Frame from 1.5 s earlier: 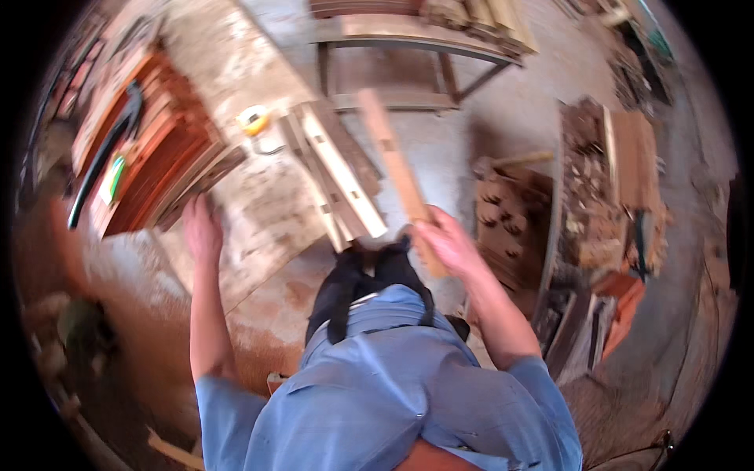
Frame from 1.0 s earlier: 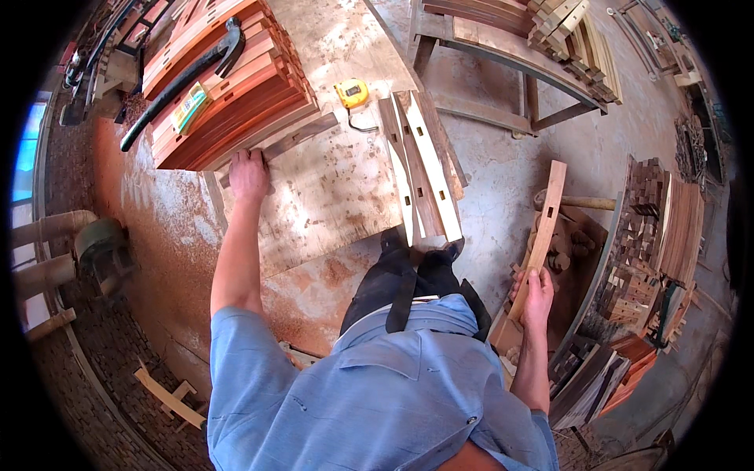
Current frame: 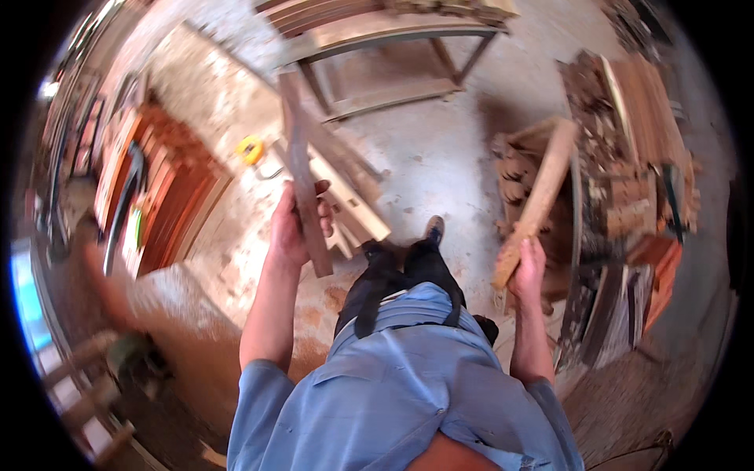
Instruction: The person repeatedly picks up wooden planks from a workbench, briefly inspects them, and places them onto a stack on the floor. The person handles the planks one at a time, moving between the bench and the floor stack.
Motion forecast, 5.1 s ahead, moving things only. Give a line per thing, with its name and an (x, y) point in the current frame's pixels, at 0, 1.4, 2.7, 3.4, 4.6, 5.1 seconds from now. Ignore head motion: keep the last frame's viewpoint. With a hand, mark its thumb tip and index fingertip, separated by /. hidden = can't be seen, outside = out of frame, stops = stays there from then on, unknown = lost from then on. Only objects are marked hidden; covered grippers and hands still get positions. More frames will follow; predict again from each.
light brown mortised plank: (542, 201) (630, 215) stops
dark brown mortised plank: (303, 174) (393, 135) (405, 146) (405, 150) (638, 223) hidden
left hand: (284, 185)/(323, 189) (387, 152)/(384, 155) (398, 160)/(401, 157) (391, 166)/(401, 158) (372, 152)/(368, 144) (365, 191)/(359, 185)
right hand: (523, 237)/(513, 227) (620, 204)/(614, 216) (485, 179)/(478, 173) (477, 192)/(470, 186) (615, 216)/(611, 226) (636, 193)/(634, 193)

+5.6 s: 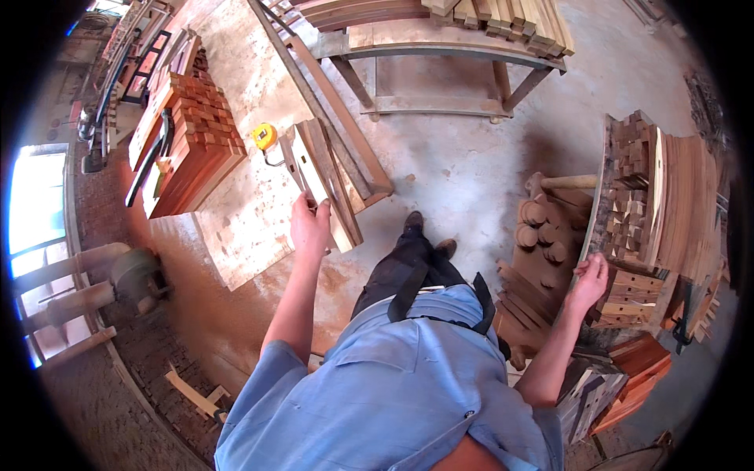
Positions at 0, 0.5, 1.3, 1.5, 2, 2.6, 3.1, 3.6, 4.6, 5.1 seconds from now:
tan mortised plank: hidden hidden hidden hidden hidden (726, 279) (696, 351) (635, 336) (683, 346) (683, 346)
left hand: (326, 202)/(311, 196) (320, 203)/(303, 198) (310, 197)/(294, 207) (310, 195)/(294, 204) (298, 186)/(281, 193) (293, 188)/(277, 193) (299, 190)/(280, 192) (303, 187)/(284, 191) (299, 196)/(285, 204) (304, 198)/(292, 208)
right hand: (598, 257)/(593, 253) (573, 253)/(576, 247) (684, 264)/(697, 280) (681, 260)/(693, 275) (683, 255)/(690, 262) (688, 225)/(697, 225) (671, 332)/(666, 343) (611, 322)/(604, 332) (686, 257)/(693, 269) (690, 228)/(697, 241)

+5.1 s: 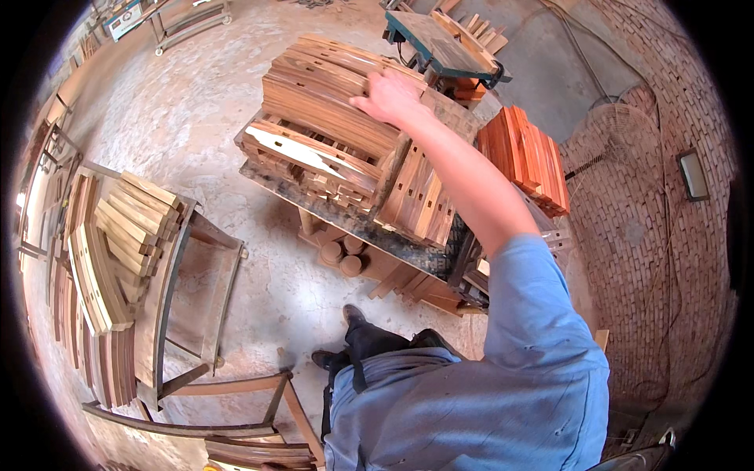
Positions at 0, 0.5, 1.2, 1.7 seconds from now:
brown mortised plank: (352, 68) (388, 62) (417, 175) (414, 180)
right hand: (355, 101)/(376, 86) (376, 71)/(401, 56) (403, 169)/(424, 179) (433, 136)/(455, 147)

